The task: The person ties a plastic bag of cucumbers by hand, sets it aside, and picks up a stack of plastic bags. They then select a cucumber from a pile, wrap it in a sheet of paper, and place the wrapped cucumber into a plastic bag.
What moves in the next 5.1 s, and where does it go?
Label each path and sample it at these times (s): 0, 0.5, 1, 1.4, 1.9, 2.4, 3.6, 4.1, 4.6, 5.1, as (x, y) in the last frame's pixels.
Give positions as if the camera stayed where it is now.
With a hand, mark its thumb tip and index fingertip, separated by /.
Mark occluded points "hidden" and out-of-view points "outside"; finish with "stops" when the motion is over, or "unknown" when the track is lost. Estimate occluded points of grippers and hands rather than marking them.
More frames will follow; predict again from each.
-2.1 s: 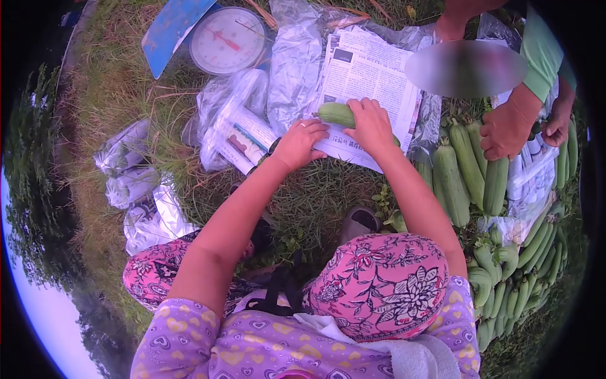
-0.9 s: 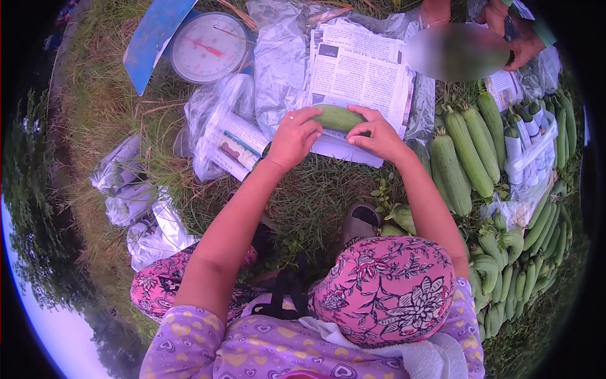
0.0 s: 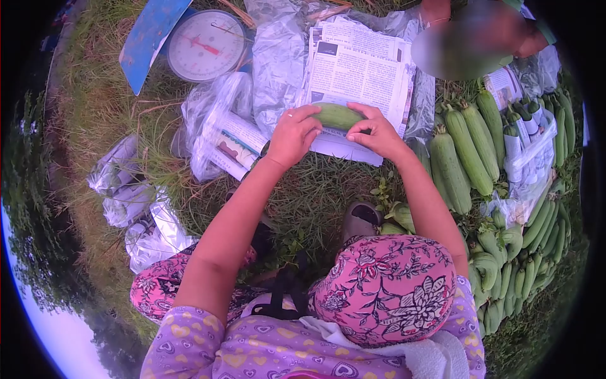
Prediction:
green cucumber: (337, 117) (340, 118) (339, 117) (342, 116) (329, 110) (317, 106) (260, 137) hidden hidden hidden
newspaper sheet with dense text: (355, 91) (356, 92) (356, 91) (356, 88) (354, 80) (316, 106) (261, 138) (255, 127) (245, 124) (252, 120)
left hand: (316, 131)/(317, 127) (319, 134)/(318, 127) (322, 132)/(321, 128) (321, 125)/(321, 122) (316, 108)/(310, 100) (319, 106)/(328, 104) (221, 119)/(211, 102) (225, 128)/(222, 112) (233, 127)/(221, 104) (335, 145)/(334, 110)
right hand: (351, 140)/(349, 134) (361, 145)/(359, 139) (358, 141)/(362, 136) (364, 123)/(368, 119) (344, 115)/(338, 104) (320, 121)/(331, 98) (261, 140)/(267, 122) (246, 118)/(254, 100) (254, 125)/(252, 110) (470, 177)/(478, 162)

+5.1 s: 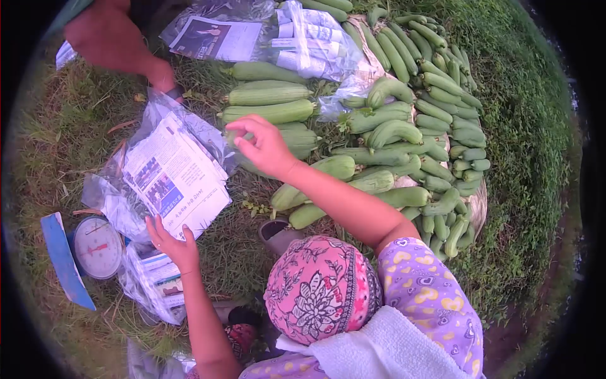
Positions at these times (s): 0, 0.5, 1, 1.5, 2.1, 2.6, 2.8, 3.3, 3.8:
green cucumber: (434, 112) (434, 112) (434, 122) (426, 96) (181, 203) (175, 211) (174, 219) stops
left hand: (183, 228)/(156, 216) (200, 255)/(183, 237) (203, 259)/(186, 241) (193, 243)/(184, 229) (189, 242)/(185, 234) (185, 242)/(184, 240) (179, 242)/(177, 241) (177, 238)/(175, 235) (176, 237)/(175, 235)
right hand: (239, 141)/(230, 129) (436, 122)/(440, 115) (432, 123)/(429, 115) (446, 88)/(443, 76) (176, 215)/(170, 206) (192, 210)/(176, 200) (191, 215)/(178, 211) (196, 218)/(195, 215) (196, 219)/(194, 215)

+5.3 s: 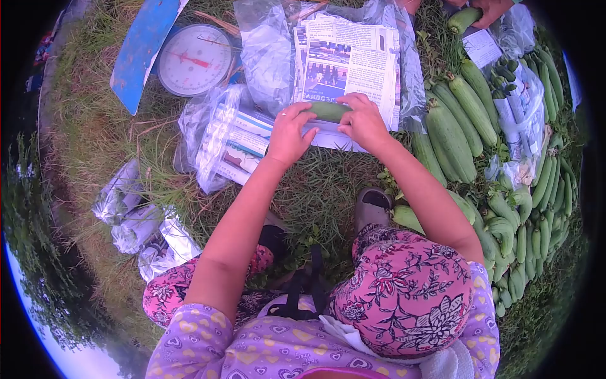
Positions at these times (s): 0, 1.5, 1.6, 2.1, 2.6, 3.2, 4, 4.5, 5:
green cucumber: (329, 112) (321, 113) (312, 122) (282, 136) (287, 137) hidden hidden hidden hidden
newspaper sheet with blue photos: (343, 87) (335, 116) (327, 122) (301, 128) (307, 134) (260, 118) (271, 115) (250, 101) (250, 101)
left hand: (314, 130)/(313, 118) (313, 105)/(324, 99) (305, 107)/(314, 101) (276, 116)/(274, 108) (240, 136)/(216, 112) (227, 138)/(220, 117) (267, 126)/(241, 100) (326, 163)/(322, 130) (303, 168)/(303, 138)
right hand: (342, 130)/(343, 124) (319, 115)/(321, 98) (315, 124)/(317, 104) (292, 125)/(293, 120) (291, 151)/(292, 121) (237, 118)/(240, 100) (289, 137)/(280, 118) (509, 234)/(519, 228) (499, 277)/(508, 274)

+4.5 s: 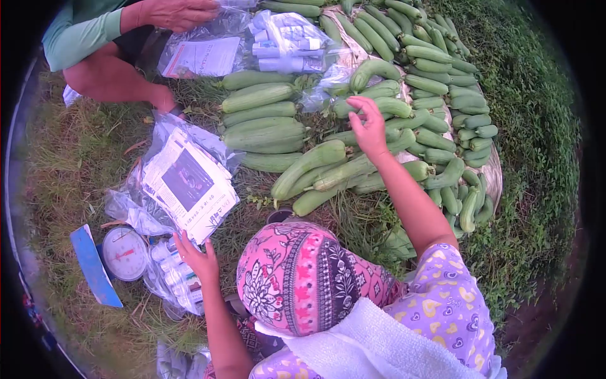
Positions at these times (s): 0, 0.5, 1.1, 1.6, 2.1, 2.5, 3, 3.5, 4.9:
green cucumber: (436, 124) (436, 124) (451, 115) (237, 120) (188, 206) (189, 208) (181, 210) (173, 212) (193, 287)
newspaper sheet with large dark photo: (188, 182) (188, 182) (188, 182) (188, 182) (191, 185) (191, 183) (187, 179) (187, 206) (213, 264)
left hand: (206, 242)/(182, 232) (209, 255)/(191, 242) (214, 263)/(198, 248) (217, 232)/(204, 219) (209, 234)/(200, 225) (195, 226)/(191, 224) (179, 207)/(175, 204) (182, 209)/(186, 202) (199, 302)/(188, 307)
right hand: (352, 114)/(349, 101) (445, 125)/(447, 111) (451, 129)/(462, 124) (263, 142)/(259, 119) (206, 205)/(193, 191) (207, 204)/(196, 194) (199, 212)/(188, 210) (186, 211)/(174, 201) (199, 283)/(197, 270)

